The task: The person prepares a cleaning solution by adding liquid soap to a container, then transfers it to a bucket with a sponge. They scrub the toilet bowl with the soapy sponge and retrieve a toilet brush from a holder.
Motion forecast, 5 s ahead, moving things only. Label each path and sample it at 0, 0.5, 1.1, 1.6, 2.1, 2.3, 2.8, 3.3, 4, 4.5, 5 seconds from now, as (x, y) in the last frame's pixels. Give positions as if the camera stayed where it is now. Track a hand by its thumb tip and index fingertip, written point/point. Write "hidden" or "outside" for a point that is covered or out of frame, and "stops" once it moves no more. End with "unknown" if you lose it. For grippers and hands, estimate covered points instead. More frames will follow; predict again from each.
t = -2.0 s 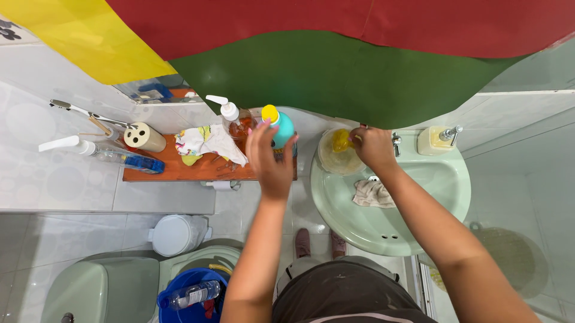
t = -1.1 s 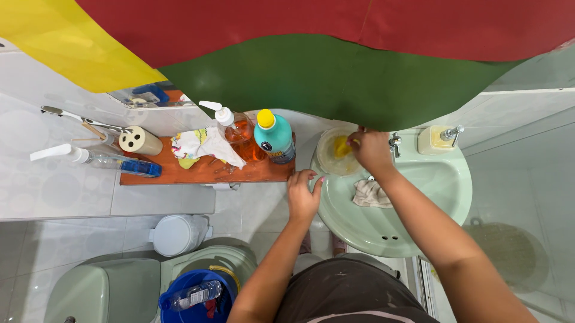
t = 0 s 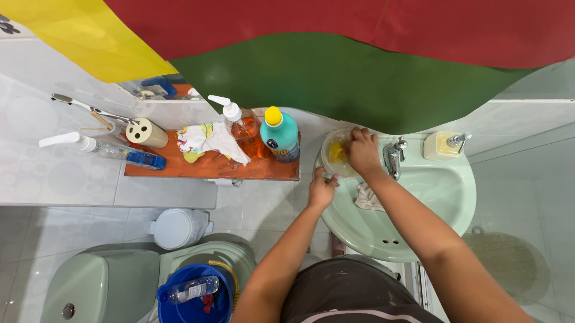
yellow sponge: (337, 152) (347, 146) (345, 145) (337, 148) stops
clear bottle with blue cap: (193, 289) (193, 289) (193, 289) (193, 289) (193, 289) (193, 289) (193, 289) (193, 289) (200, 281) (176, 298) (116, 310)
left hand: (336, 175)/(326, 171) (337, 176)/(330, 173) (336, 178)/(330, 175) (333, 181)/(329, 178) (327, 185)/(329, 184) (323, 191)/(326, 192) (245, 237)/(248, 236) outside outside outside (117, 322)/outside
right hand: (345, 149)/(347, 148) (356, 150)/(357, 145) (356, 148)/(356, 143) (355, 153)/(358, 151) (360, 160)/(360, 157) (348, 165)/(349, 165) (249, 228)/(244, 233) (170, 317)/(174, 315) (170, 298)/(165, 290) (151, 319)/(144, 316) outside

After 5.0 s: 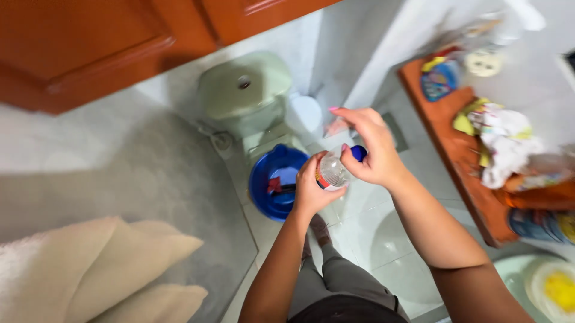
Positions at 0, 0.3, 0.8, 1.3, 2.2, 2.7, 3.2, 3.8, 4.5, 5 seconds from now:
clear bottle with blue cap: (335, 170) (406, 168) (530, 119) (526, 124) hidden hidden hidden hidden (460, 154) (460, 154)
red scouring pad: (274, 185) (274, 185) (274, 185) (274, 185) (274, 185) (290, 190) (293, 193) (273, 181) (293, 188) (280, 189)
blue and black scrub brush: (287, 191) (287, 191) (287, 191) (287, 191) (287, 191) (312, 202) (300, 199) (295, 192) (275, 174) (294, 208)
left hand: (345, 187)/(331, 154) (411, 185)/(402, 152) (540, 154)/(517, 109) (538, 159)/(510, 111) (276, 199)/(274, 194) (293, 200)/(296, 194) (291, 200)/(291, 197) (271, 193)/(270, 191) (274, 199)/(270, 194) (281, 198)/(272, 193)
right hand: (340, 145)/(335, 109) (435, 146)/(416, 141) outside outside (301, 192)/(299, 185) (315, 200)/(317, 201) (306, 205)/(311, 202) (295, 190)/(301, 194) (297, 190)/(294, 194) (295, 197)/(294, 200)

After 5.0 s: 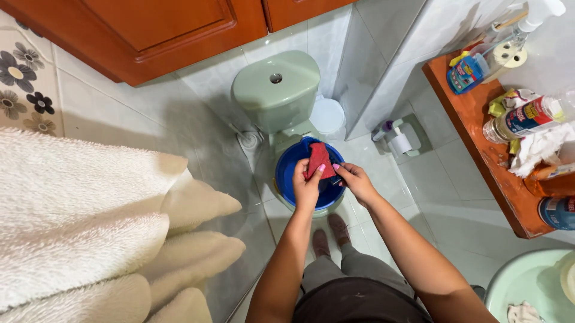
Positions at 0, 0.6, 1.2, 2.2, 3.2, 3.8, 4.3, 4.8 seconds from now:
blue bucket with yellow handle: (310, 174) (310, 174) (310, 174) (310, 174) (330, 182) (422, 197) (463, 248) outside
red scouring pad: (320, 161) (323, 165) (320, 179) (303, 191) (303, 191) (352, 170) (400, 206) (516, 300)
blue and black scrub brush: (333, 178) (337, 181) (335, 190) (304, 192) (318, 177) (378, 167) (442, 211) outside
left hand: (324, 166)/(315, 161) (327, 172)/(311, 155) (320, 185)/(312, 175) (294, 207)/(284, 210) (306, 211)/(303, 210) (369, 211)/(365, 209) (405, 238)/(397, 236) (478, 302)/(461, 296)
right hand: (336, 167)/(333, 171) (337, 175)/(335, 179) (328, 187)/(334, 192) (309, 202)/(315, 196) (338, 196)/(338, 190) (366, 183)/(384, 177) (427, 229)/(434, 221) outside

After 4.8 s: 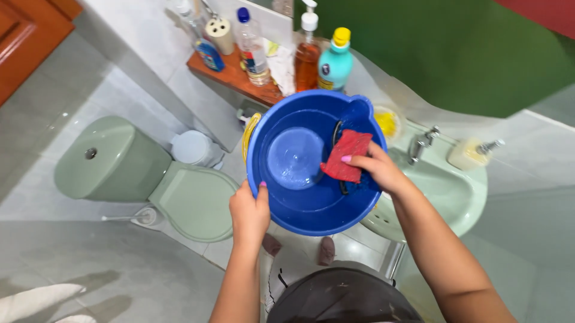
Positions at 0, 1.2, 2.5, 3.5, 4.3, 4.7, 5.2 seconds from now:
yellow sponge: (385, 123) (385, 123) (402, 136) (434, 148) (411, 155) stops
round clear plastic container: (386, 123) (386, 123) (403, 137) (437, 149) (410, 133) (454, 144) (439, 199)
blue bucket with yellow handle: (316, 162) (356, 171) (335, 172) (373, 164) (386, 164) (388, 167) (361, 156)
red scouring pad: (347, 155) (409, 207) (414, 205) stops
blue and black scrub brush: (340, 153) (424, 189) (441, 208) stops
left hand: (264, 185)/(263, 191) (312, 171)/(305, 161) (289, 177)/(284, 151) (330, 157)/(326, 131) (341, 157)/(338, 133) (343, 160)/(339, 136) (319, 156)/(312, 133)
right hand: (345, 161)/(344, 151) (410, 199)/(428, 192) (423, 155)/(422, 148) (470, 172)/(479, 151) (439, 152)/(433, 134) (478, 174)/(490, 154) (459, 219)/(467, 218)

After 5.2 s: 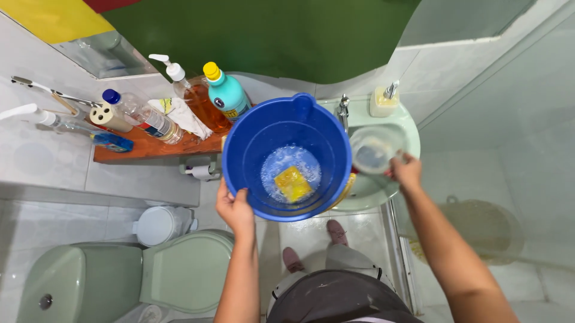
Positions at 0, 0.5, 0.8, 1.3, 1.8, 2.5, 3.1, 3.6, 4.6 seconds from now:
round clear plastic container: (375, 150) (348, 156) (346, 158) (350, 156) (346, 156) (347, 155) (351, 155) (345, 165) (343, 163)
blue bucket with yellow handle: (287, 159) (277, 145) (277, 139) (287, 139) (274, 137) (283, 123) (292, 126) stops
chrome faucet handle: (344, 101) (344, 101) (344, 101) (344, 101) (344, 101) (344, 101) (344, 101) (370, 107) (352, 103)
left hand: (243, 189)/(224, 173) (238, 180)/(222, 170) (237, 168)/(224, 162) (249, 163)/(218, 166) (232, 162)/(237, 172) (249, 146)/(226, 159) (348, 154)/(339, 163) (336, 166)/(333, 167) (329, 165)/(327, 166)
right hand: (396, 159)/(403, 154) (360, 161)/(363, 153) (363, 159)/(364, 153) (370, 156)/(369, 148) (370, 156)/(370, 147) (371, 158)/(370, 148) (372, 159)/(372, 149) (344, 121)/(348, 109) (345, 108)/(343, 107)

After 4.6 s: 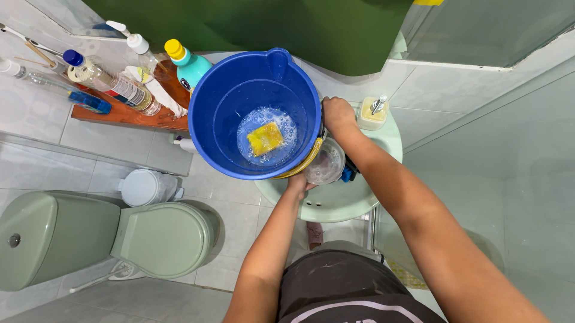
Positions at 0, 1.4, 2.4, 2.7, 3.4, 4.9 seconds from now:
round clear plastic container: (325, 162) (325, 163) (325, 164) (324, 168) (340, 183) (263, 76)
left hand: (307, 162)/(307, 163) (303, 166)/(306, 169) (304, 166)/(308, 168) (305, 171)/(308, 171) (320, 179)/(316, 179) (220, 127)/(199, 114)
right hand: (331, 107)/(329, 105) (331, 109)/(330, 109) (329, 109)/(329, 111) (324, 112)/(335, 109) (365, 180)/(366, 173) (279, 109)/(285, 69)

